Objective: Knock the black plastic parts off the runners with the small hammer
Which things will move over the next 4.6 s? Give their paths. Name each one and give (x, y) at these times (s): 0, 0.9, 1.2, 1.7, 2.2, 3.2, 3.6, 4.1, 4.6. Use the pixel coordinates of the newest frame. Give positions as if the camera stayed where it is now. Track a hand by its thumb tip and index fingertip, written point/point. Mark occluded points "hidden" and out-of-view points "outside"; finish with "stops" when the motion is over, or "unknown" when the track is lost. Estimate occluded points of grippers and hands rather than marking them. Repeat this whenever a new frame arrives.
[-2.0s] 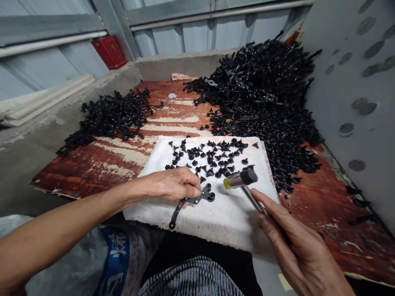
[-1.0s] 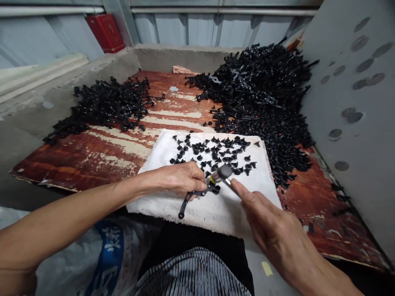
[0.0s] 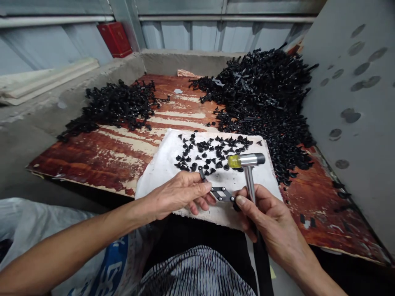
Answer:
small hammer with yellow and black tips: (251, 191) (245, 182) (237, 184) (240, 180) (249, 179) (252, 181) (249, 182) (238, 178) hidden
black plastic scissor-linkage piece: (219, 193) (204, 198) (197, 197) (192, 207) (205, 192) (205, 191) (203, 189) stops
left hand: (219, 183)/(209, 192) (206, 186)/(202, 192) (203, 183)/(196, 190) (198, 194)/(190, 197) (211, 181)/(200, 183) (207, 178)/(201, 182) (203, 178)/(199, 181) (203, 179)/(196, 184) (204, 179)/(196, 184)
right hand: (235, 193)/(238, 200) (252, 192)/(237, 175) (246, 195)/(228, 175) (246, 188)/(232, 172) (256, 189)/(245, 173) (258, 191)/(248, 173) (253, 192)/(241, 173) (250, 191)/(231, 166) unknown

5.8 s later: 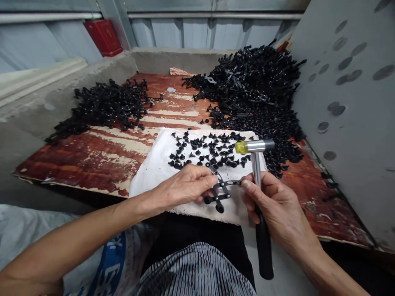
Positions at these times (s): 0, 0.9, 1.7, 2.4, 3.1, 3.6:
small hammer with yellow and black tips: (258, 183) (254, 177) (255, 176) (254, 176) (256, 169) hidden
black plastic scissor-linkage piece: (220, 189) (204, 178) (205, 178) (204, 178) (200, 176) (200, 177)
left hand: (221, 177)/(214, 190) (212, 172)/(211, 178) (214, 173)/(211, 179) (212, 171)/(210, 177) (212, 173)/(205, 177) (213, 174)/(204, 179)
right hand: (239, 178)/(245, 187) (254, 183)/(254, 191) (255, 182)/(252, 189) (255, 182)/(253, 188) (257, 181)/(242, 155) unknown

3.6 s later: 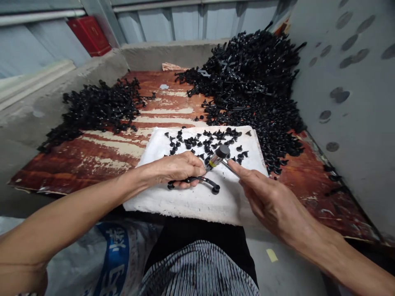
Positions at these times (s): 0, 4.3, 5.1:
left hand: (208, 175)/(197, 181) (268, 94)/(256, 94) (222, 122)/(215, 123)

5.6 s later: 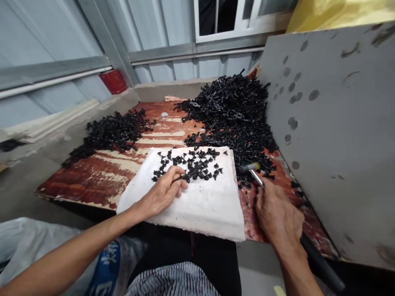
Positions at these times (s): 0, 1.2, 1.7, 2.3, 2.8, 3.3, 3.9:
small hammer with yellow and black tips: (259, 182) hidden (190, 233) (169, 205) (160, 211) (168, 190) (169, 193)
black plastic scissor-linkage piece: (179, 178) (180, 222) (163, 216) (151, 197) (140, 202) (135, 187) (137, 189)
left hand: (183, 180)/(185, 176) (165, 227)/(178, 212) (155, 217)/(161, 228) (147, 194)/(148, 199) (141, 191)/(142, 202) (142, 179)/(141, 187) (143, 181)/(141, 188)

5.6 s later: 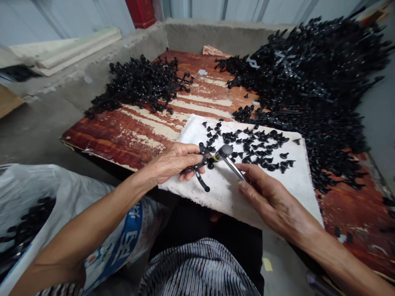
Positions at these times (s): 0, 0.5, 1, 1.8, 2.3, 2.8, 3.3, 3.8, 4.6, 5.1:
small hammer with yellow and black tips: (238, 173) (248, 184) (250, 184) (251, 184) (252, 184) stops
black plastic scissor-linkage piece: (197, 165) (199, 164) (199, 158) (194, 157) (182, 166) (197, 172) (190, 172) (193, 170) (184, 170) (184, 173)
left hand: (206, 159)/(204, 163) (207, 159)/(207, 163) (208, 153)/(209, 157) (202, 154)/(202, 158) (191, 160)/(186, 171) (206, 168)/(201, 178) (195, 168)/(193, 178) (199, 165)/(196, 175) (196, 167)/(185, 174) (195, 169)/(185, 176)
right hand: (239, 182)/(229, 175) (246, 191)/(237, 180) (246, 189)/(237, 180) (245, 189)/(236, 178) (248, 191)/(240, 184) (250, 190)/(239, 183) (251, 191)/(239, 182) (252, 191)/(240, 180) (250, 191)/(242, 180) (249, 191)/(244, 180)

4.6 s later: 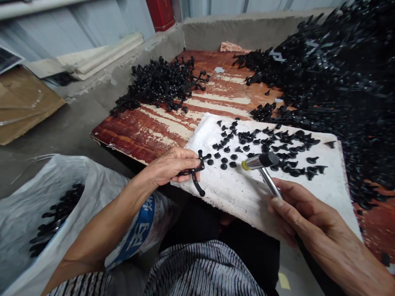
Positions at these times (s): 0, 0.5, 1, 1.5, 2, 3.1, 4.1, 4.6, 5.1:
small hammer with yellow and black tips: (274, 189) (274, 190) (274, 190) (275, 190) (270, 198) (226, 167) (266, 177) (261, 170) (266, 175)
black plastic scissor-linkage piece: (196, 168) (196, 171) (197, 171) (196, 170) (193, 169) (193, 170) (225, 187) (229, 184) (209, 172)
left hand: (208, 166)/(198, 172) (208, 168)/(197, 174) (207, 167)/(199, 174) (202, 166)/(198, 173) (200, 168)/(196, 171) (200, 169)/(196, 172) (229, 188)/(218, 196) (227, 174)/(216, 166) (216, 164)/(212, 166)
right hand: (268, 195)/(259, 183) (267, 195)/(261, 183) (266, 194)/(260, 185) (268, 200)/(263, 189) (270, 206)/(260, 186) (242, 190)/(228, 159) (255, 184)/(256, 185) (247, 174)/(255, 178) (253, 181)/(259, 186)

